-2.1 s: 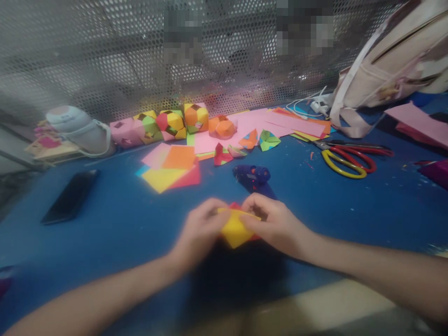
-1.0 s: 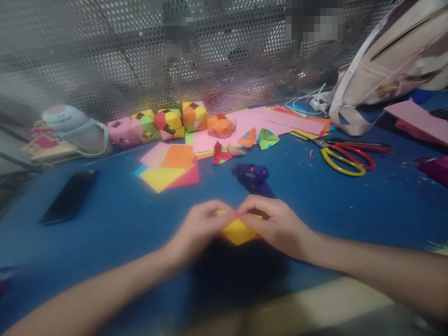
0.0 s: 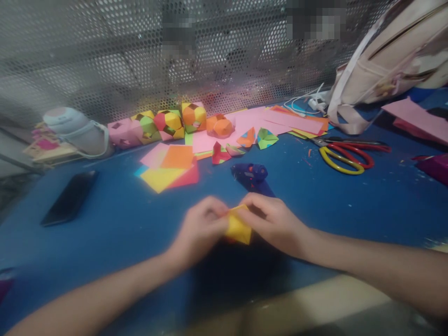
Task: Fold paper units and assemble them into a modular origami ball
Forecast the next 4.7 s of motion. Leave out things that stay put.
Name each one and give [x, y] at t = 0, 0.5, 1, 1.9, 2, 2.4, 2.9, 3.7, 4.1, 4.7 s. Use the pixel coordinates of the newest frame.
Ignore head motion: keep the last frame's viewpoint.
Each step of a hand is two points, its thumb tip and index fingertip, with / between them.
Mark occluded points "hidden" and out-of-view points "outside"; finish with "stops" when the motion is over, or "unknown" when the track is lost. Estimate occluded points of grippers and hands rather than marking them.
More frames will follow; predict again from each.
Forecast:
yellow and red origami unit: [238, 226] [231, 214] [233, 227] [215, 199] stops
dark blue hot glue gun: [251, 175] [251, 175] [251, 175] [251, 175] [253, 176] [253, 177] [250, 199] [252, 199] [252, 200] [261, 182]
left hand: [232, 221]/[223, 220] [229, 208]/[225, 212] [233, 216]/[234, 220] [216, 190]/[216, 192] stops
right hand: [239, 210]/[240, 217] [236, 215]/[243, 215] [240, 215]/[245, 219] [262, 186]/[274, 186] [255, 194]/[263, 187] [258, 193]/[248, 187] [250, 207]/[254, 212] [251, 206]/[258, 214] [252, 207]/[258, 214] [252, 195]/[250, 199]

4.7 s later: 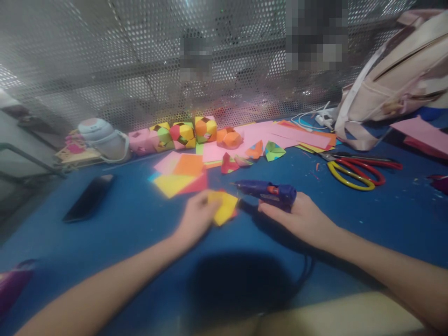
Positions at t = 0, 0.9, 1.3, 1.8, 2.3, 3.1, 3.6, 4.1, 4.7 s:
yellow and red origami unit: [224, 207] [226, 213] [225, 211] [223, 208] [233, 220] [245, 235] [247, 241] [247, 235] [244, 226]
dark blue hot glue gun: [270, 192] [260, 210] [262, 208] [267, 188] [262, 187] stops
left hand: [223, 199]/[224, 202] [225, 202]/[225, 206] [225, 203]/[225, 206] [222, 200]/[224, 202] [233, 209]/[233, 211] [241, 217]/[240, 222] [242, 219]/[241, 226] [239, 228]/[239, 223] [240, 219]/[234, 224]
right hand: [261, 204]/[258, 208] [260, 216]/[269, 224] [261, 216]/[269, 224] [261, 198]/[259, 200] [268, 207]/[283, 221] [250, 222]/[248, 221] [255, 221]/[248, 229] [253, 219]/[252, 223] [254, 217]/[257, 223]

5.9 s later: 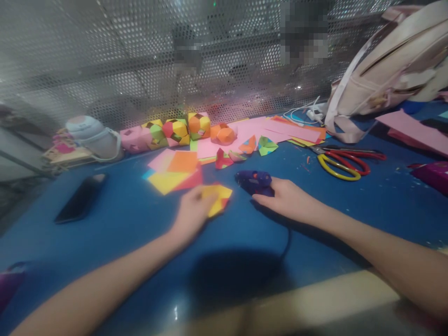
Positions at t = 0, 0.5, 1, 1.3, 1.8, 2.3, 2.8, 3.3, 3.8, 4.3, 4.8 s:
yellow and red origami unit: [218, 199] [219, 200] [220, 202] [220, 202] [220, 202] [218, 199] [220, 207] [234, 225] [236, 226] [238, 231] [236, 231]
dark blue hot glue gun: [255, 181] [255, 192] [250, 199] [251, 198] [252, 198] [262, 178] [258, 179] stops
left hand: [219, 194]/[217, 193] [220, 195]/[222, 194] [222, 196]/[223, 196] [222, 196]/[223, 196] [222, 196]/[223, 196] [218, 193]/[216, 191] [226, 199]/[217, 201] [239, 213]/[230, 216] [231, 209]/[230, 216] [233, 214]/[231, 223] [234, 212]/[232, 221]
right hand: [256, 194]/[256, 192] [250, 202]/[255, 206] [250, 205]/[258, 212] [250, 205]/[259, 213] [251, 204]/[260, 211] [256, 188]/[251, 188] [264, 187]/[288, 201] [242, 209]/[244, 211] [244, 212]/[242, 214] [241, 210]/[244, 215] [247, 213]/[243, 219]

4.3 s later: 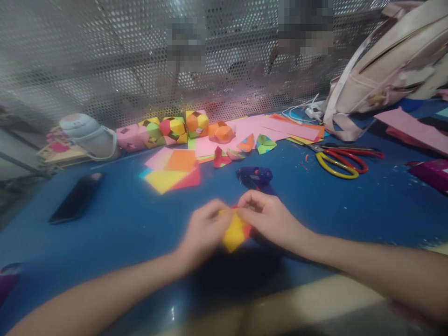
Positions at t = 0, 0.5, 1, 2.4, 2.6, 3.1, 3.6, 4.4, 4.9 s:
yellow and red origami unit: [235, 231] [233, 230] [237, 235] [234, 224] [230, 219] [232, 229] [232, 225] [232, 224] [236, 225]
left hand: [230, 213]/[229, 222] [231, 211]/[229, 221] [236, 212]/[234, 220] [233, 209]/[234, 213] [228, 205]/[228, 213] [234, 213]/[234, 220] [227, 204]/[234, 208] [230, 208]/[235, 205] [233, 215]/[240, 203]
right hand: [239, 210]/[241, 214] [245, 212]/[241, 218] [241, 212]/[242, 214] [243, 211]/[246, 224] [239, 214]/[246, 224] [240, 215]/[247, 228] [239, 210]/[247, 222] [240, 211]/[248, 225] [245, 212]/[251, 225]

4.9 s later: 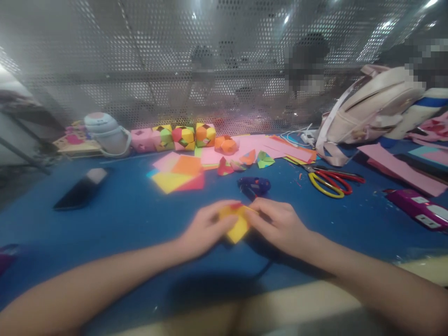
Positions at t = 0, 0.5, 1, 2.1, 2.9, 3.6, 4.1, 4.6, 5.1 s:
yellow and red origami unit: [237, 224] [231, 212] [229, 207] [225, 204] [223, 201] [219, 171] [221, 169] [209, 168] [202, 166]
green and orange origami unit: [246, 160] [246, 160] [246, 160] [246, 160] [234, 165] [236, 156] [230, 155] [245, 158] [250, 158]
left hand: [235, 215]/[241, 206] [232, 203]/[237, 208] [232, 202]/[236, 203] [229, 199]/[229, 197] [225, 201]/[226, 193] [220, 167]/[217, 165] [221, 163]/[222, 162] [211, 167]/[208, 165] [204, 157]/[198, 156]
right hand: [246, 211]/[250, 225] [242, 214]/[249, 224] [240, 213]/[247, 226] [291, 169]/[282, 176] [239, 165]/[227, 165] [242, 151]/[243, 152] [239, 149]/[236, 154] [248, 150]/[247, 151] [257, 165]/[260, 173]

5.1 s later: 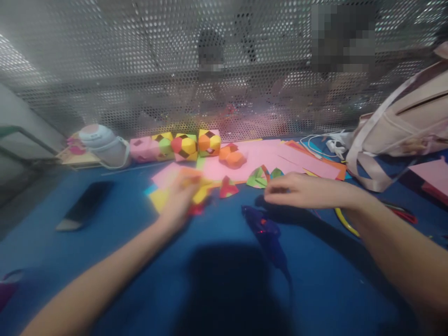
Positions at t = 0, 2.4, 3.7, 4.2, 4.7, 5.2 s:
yellow and red origami unit: [200, 194] [253, 260] [222, 202] [220, 203] [215, 203] hidden
red and green origami unit: [227, 189] [224, 187] [232, 203] [232, 201] [233, 196] [240, 194]
left hand: [203, 184]/[196, 180] [240, 247]/[253, 250] [220, 196]/[221, 194] [222, 191]/[223, 192] [214, 185]/[221, 188] [221, 199]/[229, 194]
right hand: [266, 199]/[270, 206] [207, 205]/[207, 199] [229, 211]/[231, 197] [227, 209]/[228, 196] [233, 197]/[232, 193] [246, 201]/[236, 196]

